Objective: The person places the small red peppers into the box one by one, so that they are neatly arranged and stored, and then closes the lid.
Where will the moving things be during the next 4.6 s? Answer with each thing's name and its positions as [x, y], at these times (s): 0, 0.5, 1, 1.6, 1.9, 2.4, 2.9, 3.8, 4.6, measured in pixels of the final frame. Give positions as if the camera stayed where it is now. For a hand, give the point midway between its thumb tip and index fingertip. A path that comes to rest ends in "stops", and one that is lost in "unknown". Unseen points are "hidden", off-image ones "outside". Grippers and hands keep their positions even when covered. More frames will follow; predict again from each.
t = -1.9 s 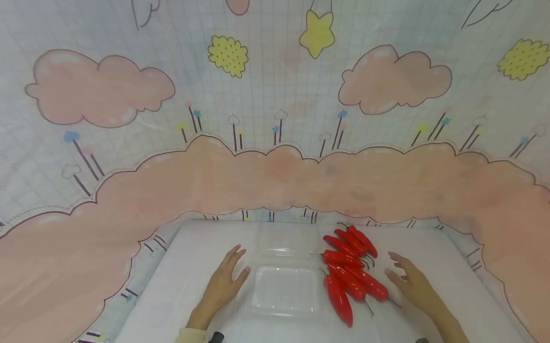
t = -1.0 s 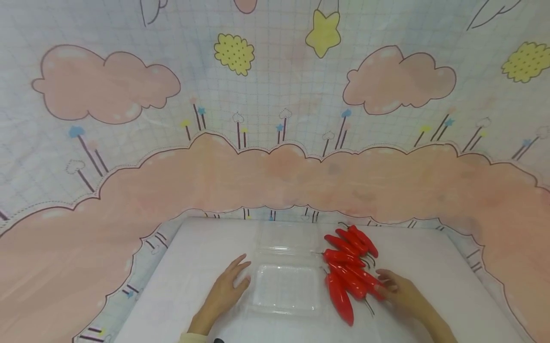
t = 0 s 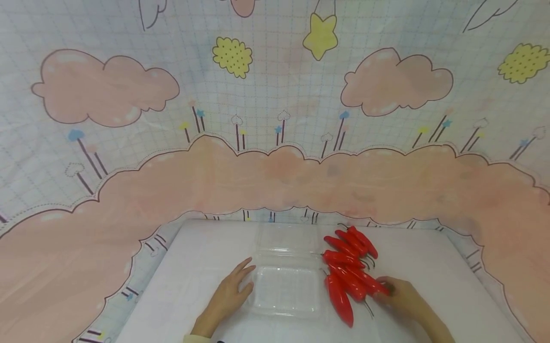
red chili pepper: [369, 281] [372, 282] [373, 278] [370, 271] [366, 269] [356, 266] [346, 264] [326, 264] [306, 268]
right hand: [367, 290] [373, 289] [374, 284] [369, 276] [366, 274] [356, 269] [346, 269] [329, 268] [309, 270]

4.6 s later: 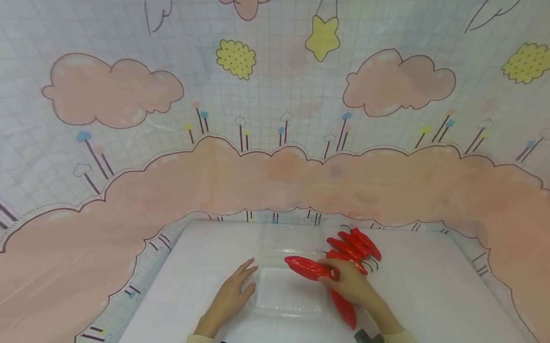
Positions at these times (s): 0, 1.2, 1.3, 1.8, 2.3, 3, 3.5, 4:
red chili pepper: [308, 269] [287, 264] [285, 265] [281, 267] stops
right hand: [311, 271] [290, 266] [289, 266] [283, 269] [283, 270] [285, 269] [287, 268] [287, 263]

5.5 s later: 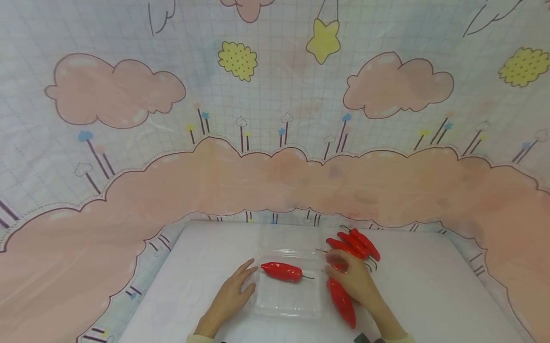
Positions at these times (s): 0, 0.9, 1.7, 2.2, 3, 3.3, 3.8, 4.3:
red chili pepper: [351, 286] [351, 286] [351, 286] [350, 283] [351, 284] [354, 283] [356, 278] [354, 273]
right hand: [320, 262] [340, 272] [348, 283] [347, 285] [349, 287] [352, 286] [354, 278] [351, 273]

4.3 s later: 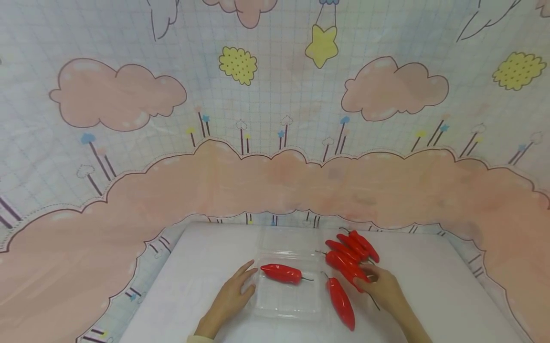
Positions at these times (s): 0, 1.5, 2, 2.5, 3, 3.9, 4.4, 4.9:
red chili pepper: [353, 273] [328, 275] [320, 277] [309, 276] [298, 276] [283, 279] [280, 279] [278, 281]
right hand: [350, 274] [328, 278] [320, 281] [309, 280] [298, 279] [283, 281] [280, 281] [278, 283]

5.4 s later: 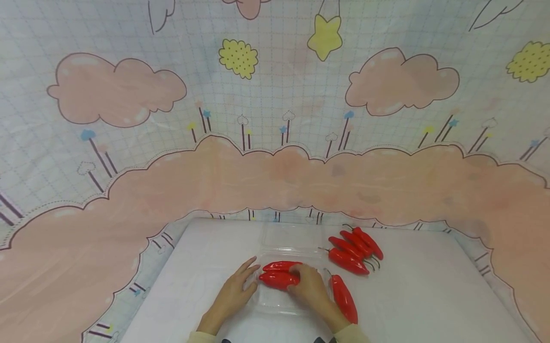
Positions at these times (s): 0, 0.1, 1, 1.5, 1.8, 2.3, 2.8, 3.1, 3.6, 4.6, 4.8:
right hand: [282, 279] [283, 279] [288, 266] [302, 257] [313, 254] [330, 257] [336, 269] [336, 282] [337, 291] [340, 291] [344, 289]

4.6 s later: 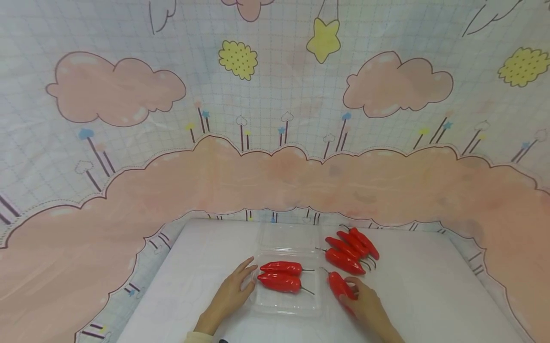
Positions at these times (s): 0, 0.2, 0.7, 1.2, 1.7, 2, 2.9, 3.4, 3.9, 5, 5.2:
red chili pepper: [342, 293] [345, 291] [351, 280] [350, 271] [346, 269] [340, 268] [318, 269] [306, 273] [298, 282] [288, 294] [286, 297]
right hand: [337, 291] [340, 289] [347, 277] [345, 269] [339, 266] [334, 266] [312, 268] [299, 275] [291, 282] [281, 294] [278, 295]

